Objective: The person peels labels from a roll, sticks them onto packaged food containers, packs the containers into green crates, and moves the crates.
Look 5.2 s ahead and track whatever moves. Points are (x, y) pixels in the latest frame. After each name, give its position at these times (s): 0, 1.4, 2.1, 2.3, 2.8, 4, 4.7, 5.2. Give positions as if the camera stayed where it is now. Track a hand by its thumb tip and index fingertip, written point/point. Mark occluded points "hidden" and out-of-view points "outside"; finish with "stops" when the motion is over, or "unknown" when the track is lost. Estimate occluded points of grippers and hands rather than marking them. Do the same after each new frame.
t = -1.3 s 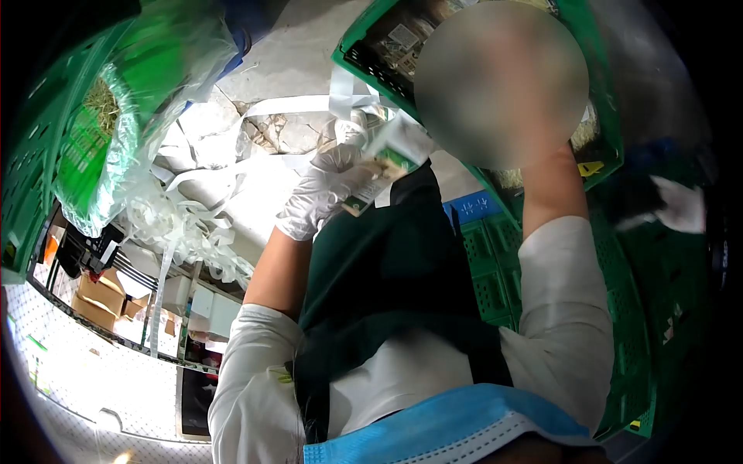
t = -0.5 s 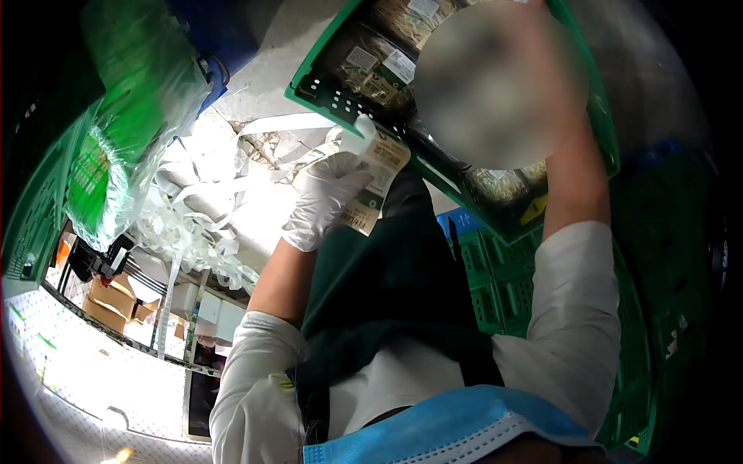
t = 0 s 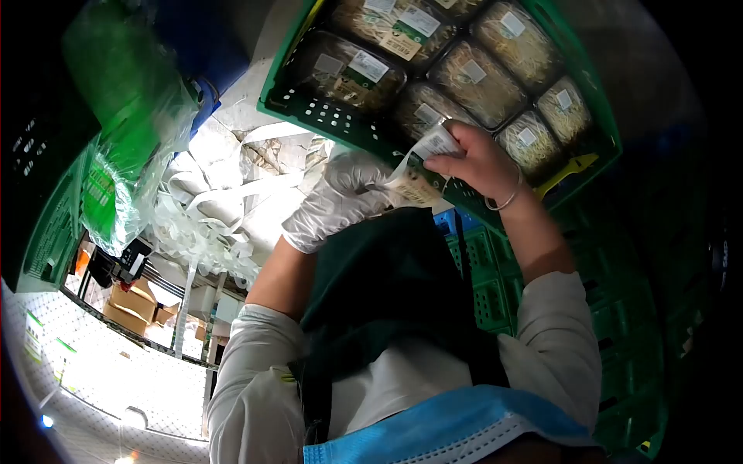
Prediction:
long strip of labels on white backing: (409, 180) (436, 176) (418, 222) (403, 212) (414, 207) (368, 234) (464, 256) (460, 261)
green and cream label: (427, 151) (525, 66) (529, 86) hidden hidden hidden hidden hidden
green and cream label: hidden (442, 159) (433, 206) (424, 190) (493, 125) (490, 113) stops
green and cream label: hidden hidden hidden hidden (430, 192) (443, 143) (462, 155) (462, 155)
green and cream label: hidden hidden hidden hidden hidden (381, 218) (510, 215) (505, 190)
left hand: (397, 198)/(404, 174) (427, 183)/(426, 175) (411, 211)/(414, 200) (393, 206)/(398, 194) (411, 203)/(410, 198) (354, 243)/(354, 234) (463, 265)/(457, 256) (458, 258)/(461, 245)
right hand: (428, 166)/(426, 146) (531, 58)/(557, 44) (509, 133)/(512, 127) (451, 179)/(448, 162) (497, 129)/(509, 120) (448, 144)/(461, 130) (529, 212)/(533, 210) (495, 246)/(493, 231)

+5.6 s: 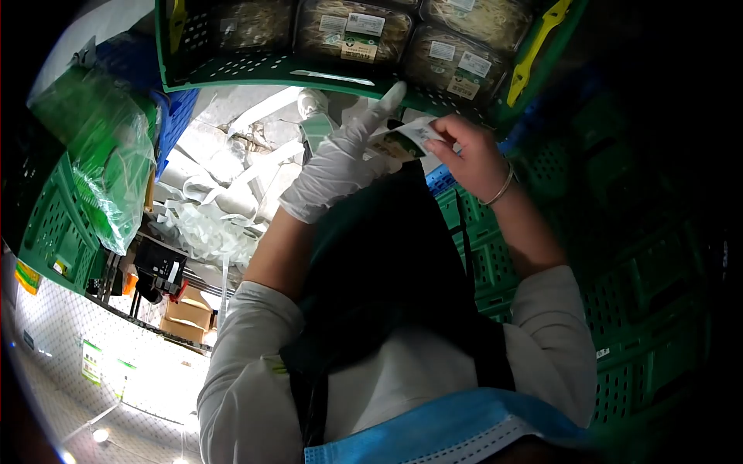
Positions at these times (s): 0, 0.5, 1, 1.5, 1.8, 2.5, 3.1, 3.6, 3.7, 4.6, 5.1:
long strip of labels on white backing: (389, 151) (389, 123) (398, 129) (388, 96) (358, 102) (212, 164) (181, 147) (211, 103) (216, 105) (199, 89) (214, 86)
green and cream label: (406, 139) (490, 20) (490, 16) (490, 16) (490, 16) (490, 16) (490, 16) (490, 16) hidden hidden hidden
green and cream label: hidden (402, 106) (417, 113) outside outside hidden hidden hidden hidden hidden hidden
green and cream label: hidden hidden hidden (400, 80) (370, 88) (234, 34) (256, 23) stops
green and cream label: hidden hidden hidden hidden hidden hidden (187, 146) outside outside outside outside
green and cream label: hidden hidden hidden hidden hidden hidden hidden (179, 86) (187, 89) outside outside
green and cream label: hidden hidden hidden hidden hidden hidden hidden hidden hidden (151, 72) (166, 74)
left hand: (402, 139)/(408, 125) (388, 127)/(388, 123) (401, 125)/(409, 97) (372, 117)/(372, 107) (343, 126)/(343, 109) (206, 176)/(209, 167) (181, 142)/(182, 125) (206, 123)/(211, 113) (210, 129)/(214, 119) (194, 107)/(199, 101) (208, 121)/(207, 106)
right hand: (430, 144)/(431, 128) (498, 18)/(507, 6) (432, 119)/(432, 102) outside outside (239, 30)/(242, 15) (248, 40)/(243, 17) outside outside outside (196, 21)/(217, 4)

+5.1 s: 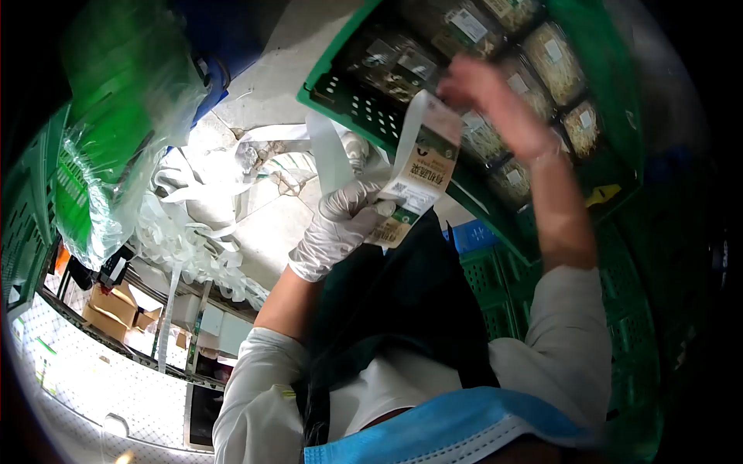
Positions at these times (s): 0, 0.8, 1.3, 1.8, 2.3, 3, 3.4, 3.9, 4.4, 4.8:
long strip of labels on white backing: (418, 172) (489, 208) (503, 225) (487, 232) (469, 223) (453, 214) (473, 210) (495, 190) (470, 212) (460, 263)
green and cream label: (433, 145) (575, 88) (602, 130) hidden hidden hidden hidden hidden hidden hidden
green and cream label: hidden (513, 195) (528, 223) (504, 230) (524, 111) (537, 135) (528, 118) (536, 118) stops
green and cream label: hidden hidden hidden hidden (477, 212) (448, 219) (466, 209) (491, 196) (473, 212) (467, 250)
left hand: (387, 208)/(393, 188) (486, 209)/(485, 202) (501, 230)/(505, 208) (494, 230)/(490, 209) (458, 230)/(459, 221) (436, 230)/(440, 218) (450, 224)/(462, 210) (472, 204)/(481, 188) (452, 217)/(453, 205) (475, 256)/(468, 248)
right hand: (479, 94)/(457, 59) (574, 82)/(588, 81) (528, 225)/(530, 213) (501, 226)/(502, 219) (531, 104)/(541, 97) (499, 180)/(512, 166) (537, 114)/(542, 102) (542, 117)/(550, 108) (484, 218)/(499, 193) (477, 246)/(482, 239)

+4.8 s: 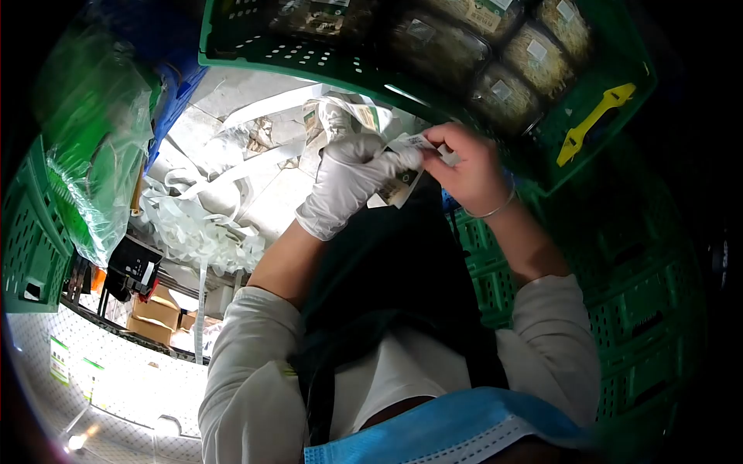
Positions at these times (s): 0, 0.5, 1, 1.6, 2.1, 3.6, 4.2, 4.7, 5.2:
long strip of labels on white backing: (401, 174) (371, 152) (416, 102) (417, 103) (438, 153) (461, 127) (475, 157) (484, 147) (424, 176)
green and cream label: (409, 157) (445, 49) (452, 52) (452, 52) (452, 52) (452, 52) (452, 52) (452, 52) hidden
green and cream label: hidden (375, 136) (423, 80) (552, 148) (524, 107) stops
green and cream label: hidden hidden hidden hidden (432, 150) (554, 71) stops
green and cream label: hidden hidden hidden hidden hidden hidden (481, 171) (581, 57) (572, 28)
left hand: (413, 160)/(407, 154) (351, 176)/(351, 168) (400, 123)/(398, 110) (419, 102)/(419, 86) (424, 176)/(427, 163) (452, 141)/(453, 145) (477, 180)/(492, 119) (476, 152)/(476, 145) (420, 184)/(420, 176)
right hand: (423, 150)/(427, 140) (451, 50)/(458, 26) (481, 18)/(498, 0) (554, 143)/(560, 129) (522, 126)/(531, 100) (537, 72)/(557, 56) (495, 183)/(496, 167) (594, 57)/(602, 45) (570, 42)/(586, 30)

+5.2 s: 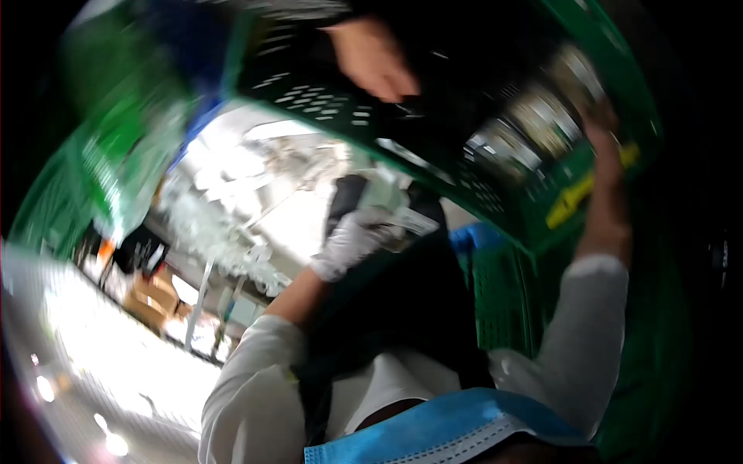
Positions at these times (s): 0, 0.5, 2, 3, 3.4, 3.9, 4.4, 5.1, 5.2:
long strip of labels on white backing: (401, 226) (301, 352) (262, 233) (283, 123) (278, 97) (311, 120) (318, 123) (391, 114) (375, 131)
green crate with yellow latches: (459, 99) (461, 87) (568, 49) stops
green and cream label: hidden hidden (359, 89) (364, 52) stops
green and cream label: hidden hidden (275, 219) (302, 103) (387, 6) stops
green and cream label: hidden hidden hidden hidden (268, 87) (300, 112) outside outside outside
green and cream label: hidden hidden hidden hidden hidden hidden (324, 104) (420, 70) (509, 30)
left hand: (395, 233)/(398, 225) (298, 354)/(305, 347) (253, 229)/(256, 220) (283, 129)/(283, 125) (274, 110)/(273, 99) (305, 110)/(303, 101) (313, 128)/(312, 124) (383, 128)/(374, 123) (373, 128)/(370, 122)
right hand: (580, 101)/(598, 87) (496, 258)/(513, 237) (362, 82)/(376, 63) (303, 94)/(305, 86) (380, 6)/outside (317, 114)/(323, 107) outside (443, 65)/(445, 61) (513, 27)/(531, 21)

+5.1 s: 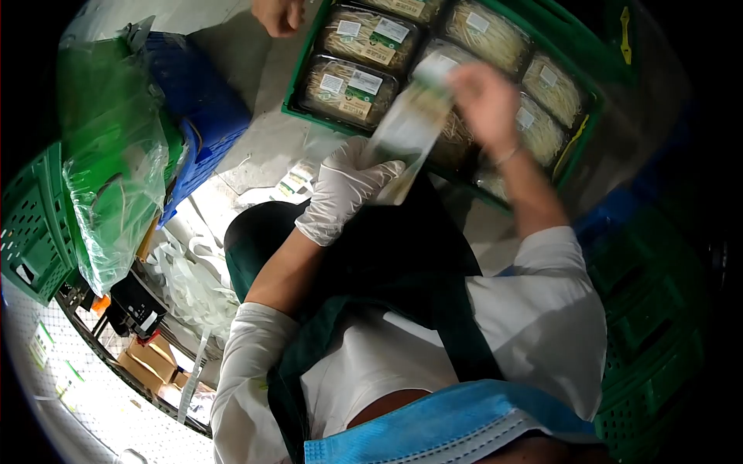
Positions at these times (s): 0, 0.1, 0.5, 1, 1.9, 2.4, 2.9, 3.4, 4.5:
long strip of labels on white backing: (401, 145) (382, 171) (375, 165) (385, 162) (330, 204) (349, 206) (310, 197) (331, 189) (328, 194)
green and cream label: (427, 90) (508, 44) (504, 42) (504, 42) (504, 42) (504, 42) (504, 42) (504, 42) hidden
green and cream label: hidden (397, 142) (390, 142) (403, 130) (456, 97) (474, 86) (474, 86) (474, 86) hidden
green and cream label: hidden hidden hidden hidden hidden hidden hidden (359, 140) (450, 126)
left hand: (391, 164)/(379, 160) (379, 167)/(375, 160) (360, 172)/(361, 156) (376, 179)/(367, 175) (333, 170)/(332, 151) (354, 173)/(350, 170) (310, 169)/(304, 158) (324, 194)/(327, 177) (332, 188)/(335, 189)
right hand: (455, 77)/(455, 74) (513, 38)/(528, 29) (482, 55)/(506, 39) (424, 120)/(430, 119) (431, 64)/(430, 43) (412, 114)/(415, 111) (442, 143)/(455, 117) (352, 154)/(352, 130) (429, 168)/(426, 157)

